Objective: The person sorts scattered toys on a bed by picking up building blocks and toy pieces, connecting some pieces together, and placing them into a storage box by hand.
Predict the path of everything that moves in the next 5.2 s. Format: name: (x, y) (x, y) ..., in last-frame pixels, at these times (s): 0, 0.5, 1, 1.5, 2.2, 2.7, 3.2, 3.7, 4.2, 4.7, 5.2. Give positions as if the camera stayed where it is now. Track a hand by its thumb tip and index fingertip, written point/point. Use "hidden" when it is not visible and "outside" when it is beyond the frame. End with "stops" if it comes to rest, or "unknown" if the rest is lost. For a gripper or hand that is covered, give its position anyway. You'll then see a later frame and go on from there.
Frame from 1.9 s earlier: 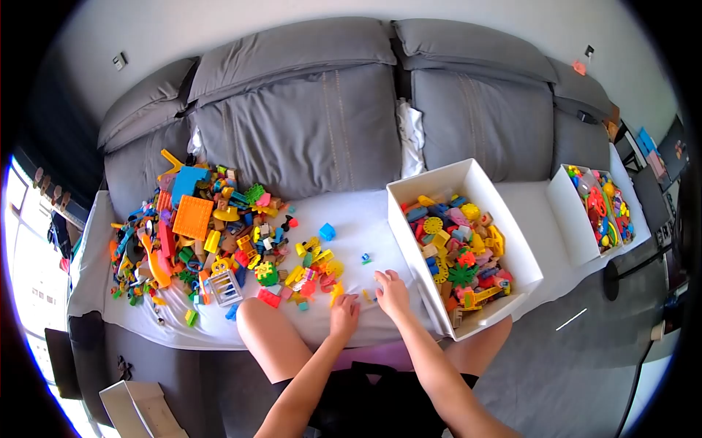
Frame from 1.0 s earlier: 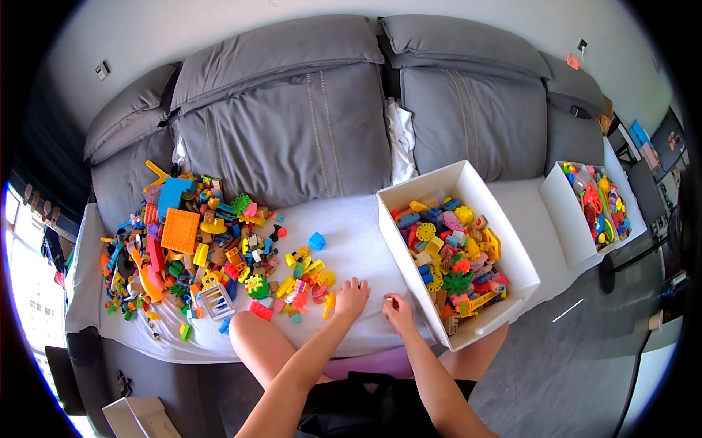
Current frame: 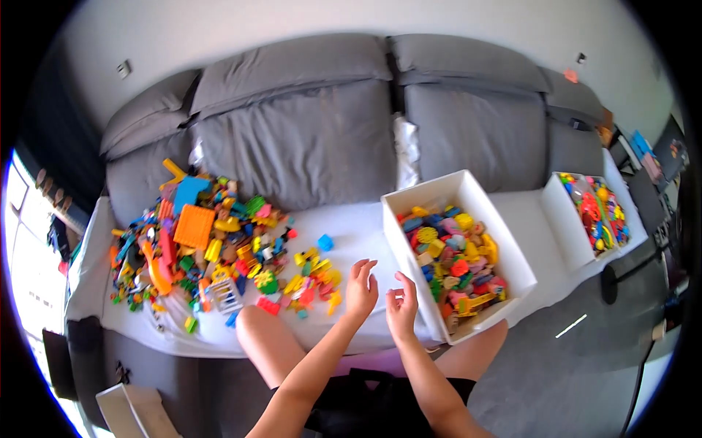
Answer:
coral flower-shaped block: (306, 296) (306, 296) (306, 296) (306, 296) (342, 287) (374, 302) (422, 278) hidden hidden hidden hidden
pink ring piece: hidden hidden hidden hidden hidden (336, 278) (336, 278) (336, 278) (335, 276) (345, 267) hidden
left hand: (372, 278)/(375, 263) (311, 304)/(304, 274) (339, 293)/(337, 284) (393, 243)/(388, 236) (348, 317)/(335, 295) (342, 297)/(335, 293) (374, 249)/(382, 252) (363, 278)/(364, 271) (342, 286)/(343, 279) (347, 266)/(342, 261) (350, 280)/(351, 269)
right hand: (390, 293)/(398, 274) (323, 307)/(324, 283) (366, 298)/(367, 289) (413, 283)/(434, 263) (350, 300)/(357, 283) (371, 302)/(374, 299) (413, 265)/(415, 258) (386, 282)/(389, 267) (350, 295)/(350, 287) (376, 288)/(382, 274) (374, 293)/(378, 277)

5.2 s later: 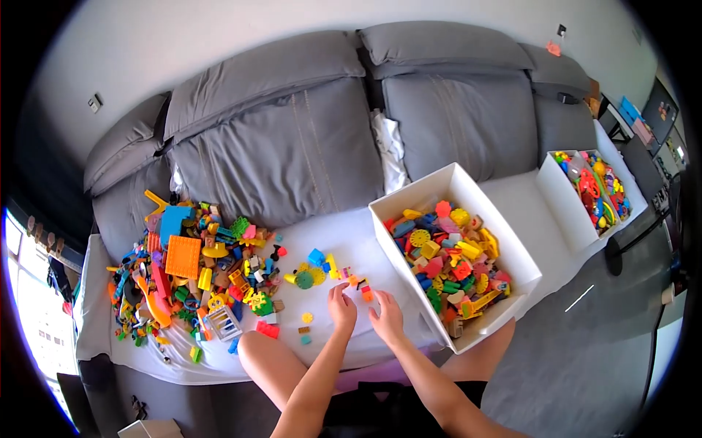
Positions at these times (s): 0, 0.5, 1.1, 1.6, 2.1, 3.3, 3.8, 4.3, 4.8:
light blue cube block: (316, 257) (316, 257) (316, 257) (316, 257) (318, 257) (422, 233) stops
green round gear: (304, 279) (304, 279) (304, 279) (304, 279) (304, 279) (304, 279) (324, 317) (327, 298) hidden
yellow round gear: (316, 276) (316, 276) (316, 276) (316, 276) hidden hidden (342, 316) (371, 310) hidden
left hand: (346, 295)/(346, 283) (351, 288)/(347, 281) (361, 260)/(359, 252) (340, 295)/(339, 288) (320, 269)/(323, 252) (335, 306)/(335, 295) (327, 319)/(316, 311) (326, 294)/(327, 295) (398, 274)/(397, 259)
right hand: (372, 307)/(375, 290) (365, 296)/(368, 288) (387, 288)/(400, 273) (354, 301)/(355, 282) (341, 282)/(331, 274) (354, 306)/(354, 297) (338, 322)/(343, 310) (371, 306)/(368, 310) (409, 296)/(410, 285)

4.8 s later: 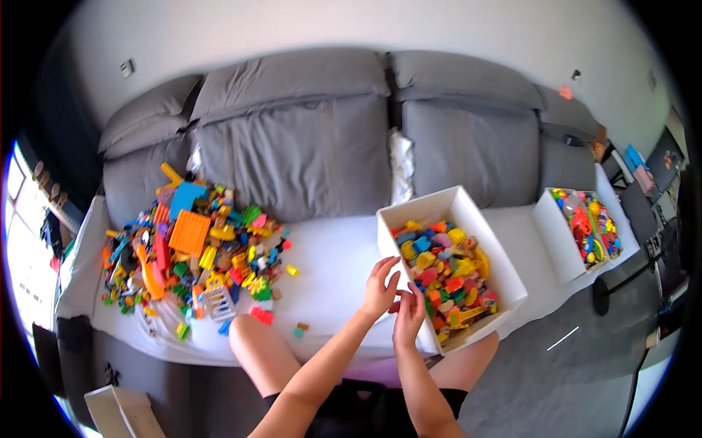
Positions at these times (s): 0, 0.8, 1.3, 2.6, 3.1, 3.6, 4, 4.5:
green block with yellow flower: (260, 289) (260, 289) (260, 289) (281, 291) (427, 247) (450, 226) stops
small teal block: (297, 333) (317, 321) (355, 309) hidden hidden hidden hidden hidden
yellow flower block: hidden hidden hidden hidden hidden hidden (259, 256) (295, 263)
left hand: (397, 273)/(398, 259) (274, 308)/(271, 297) (328, 290)/(323, 277) (279, 282)/(276, 287) (386, 256)/(383, 240) (259, 280)/(240, 269) (259, 274)/(226, 263) (290, 280)/(264, 262)
right hand: (406, 293)/(407, 285) (311, 326)/(311, 317) (346, 311)/(350, 305) (333, 306)/(335, 299) (412, 279)/(442, 263) (301, 293)/(301, 277) (250, 263)/(252, 239) (281, 267)/(281, 255)

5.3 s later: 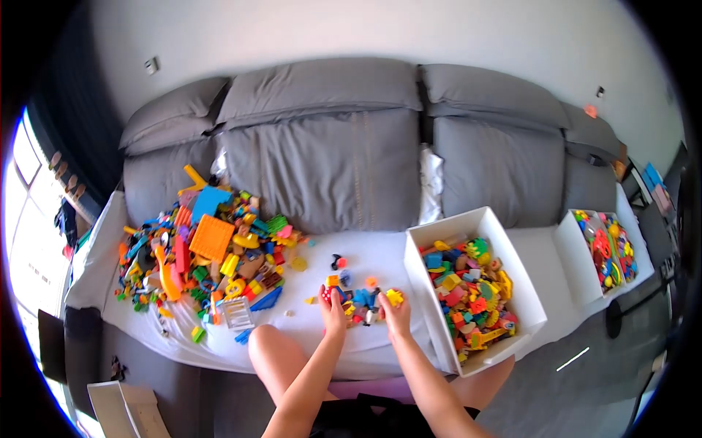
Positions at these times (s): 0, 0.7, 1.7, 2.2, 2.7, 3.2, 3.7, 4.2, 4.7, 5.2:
red rectangular brick: (327, 330) (327, 330) (327, 330) (327, 330) (327, 330) (327, 330) (327, 330) (335, 331) (388, 292) (455, 267)
long light blue toy piece: (363, 297) (367, 300) (405, 281) (489, 264) stops
small yellow cylinder block: (315, 283) (315, 283) (315, 283) (315, 283) (315, 283) (315, 283) (315, 283) (379, 318) (422, 304) hidden
yellow flower block: (394, 297) (475, 289) (475, 289) (475, 289) (475, 289) (475, 289) hidden hidden hidden hidden
left hand: (335, 289)/(326, 284) (358, 308)/(360, 296) (359, 282)/(352, 278) (382, 301)/(384, 295) (350, 319)/(355, 306) (356, 287)/(355, 284) (374, 304)/(373, 296) (342, 335)/(327, 312) (383, 283)/(379, 275) (362, 321)/(359, 310)
right hand: (382, 294)/(389, 289) (381, 312)/(379, 302) (409, 285)/(409, 283) (409, 301)/(406, 293) (368, 312)/(364, 298) (393, 300)/(403, 283) (411, 305)/(407, 297) (376, 320)/(380, 310) (431, 302)/(420, 303) (381, 320)/(382, 308)

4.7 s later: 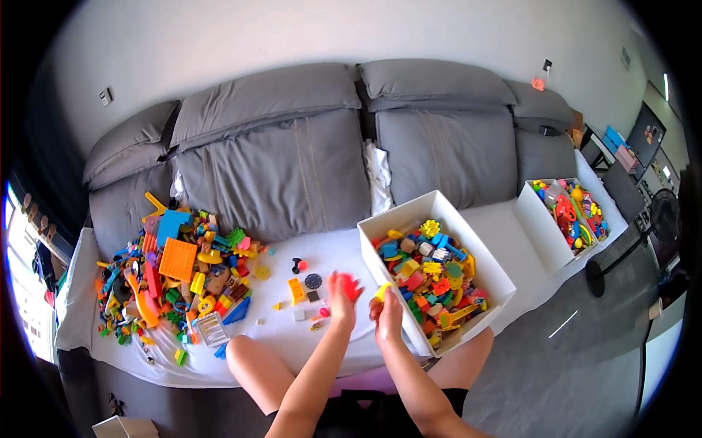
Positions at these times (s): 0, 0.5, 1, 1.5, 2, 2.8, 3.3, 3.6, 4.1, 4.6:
red rectangular brick: (349, 287) (409, 252) stops
left hand: (340, 277)/(336, 271) (329, 319)/(325, 308) (321, 326)/(317, 319) (314, 321)/(311, 319) (409, 265)/(396, 248) (339, 300)/(342, 279) (327, 318)/(324, 309) (383, 266)/(383, 252) (300, 302)/(300, 297) (306, 269)/(302, 255)
right hand: (388, 288)/(378, 292) (347, 314)/(346, 303) (329, 316)/(329, 307) (343, 325)/(347, 315) (411, 297)/(441, 283) (344, 308)/(342, 291) (353, 316)/(355, 309) (385, 289)/(392, 277) (330, 304)/(327, 291) (308, 296)/(309, 281)

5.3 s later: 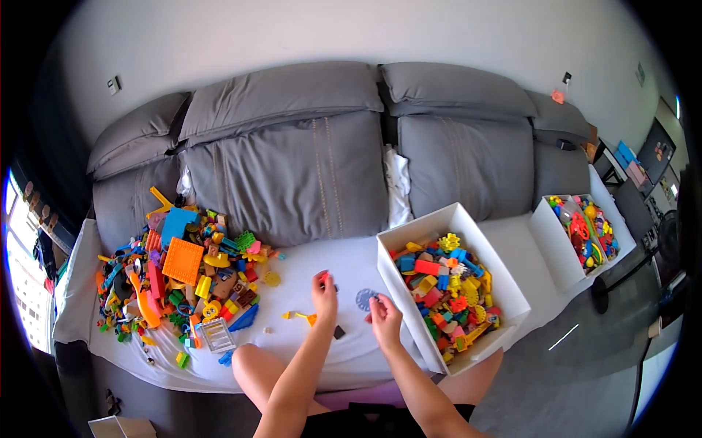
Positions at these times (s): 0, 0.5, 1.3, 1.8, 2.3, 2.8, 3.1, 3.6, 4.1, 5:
white barred gate piece: (217, 336) (217, 336) (217, 336) (217, 336) (217, 336) (217, 336) (217, 336) (217, 336) (232, 311) (275, 302)
yellow-orange window block: (311, 320) (311, 320) (348, 319) (334, 325) (355, 331) (412, 274) (448, 244) stops
black square tile: (339, 332) (339, 332) (339, 332) (339, 332) (339, 332) (339, 332) (339, 332) (306, 334) (253, 321) hidden
left hand: (332, 275)/(329, 271) (333, 310)/(336, 303) (291, 325)/(288, 321) (297, 313)/(297, 307) (331, 303)/(334, 301) (393, 267)/(395, 262) (376, 296)/(379, 291) (241, 335)/(219, 329) (232, 317)/(219, 318) (263, 301)/(250, 289)
right hand: (373, 300)/(374, 297) (351, 325)/(351, 312) (341, 323)/(352, 314) (328, 334)/(337, 316) (350, 338)/(359, 321) (413, 300)/(435, 285) (380, 325)/(382, 314) (315, 330)/(319, 319) (266, 324)/(272, 315) (262, 284)/(263, 268)

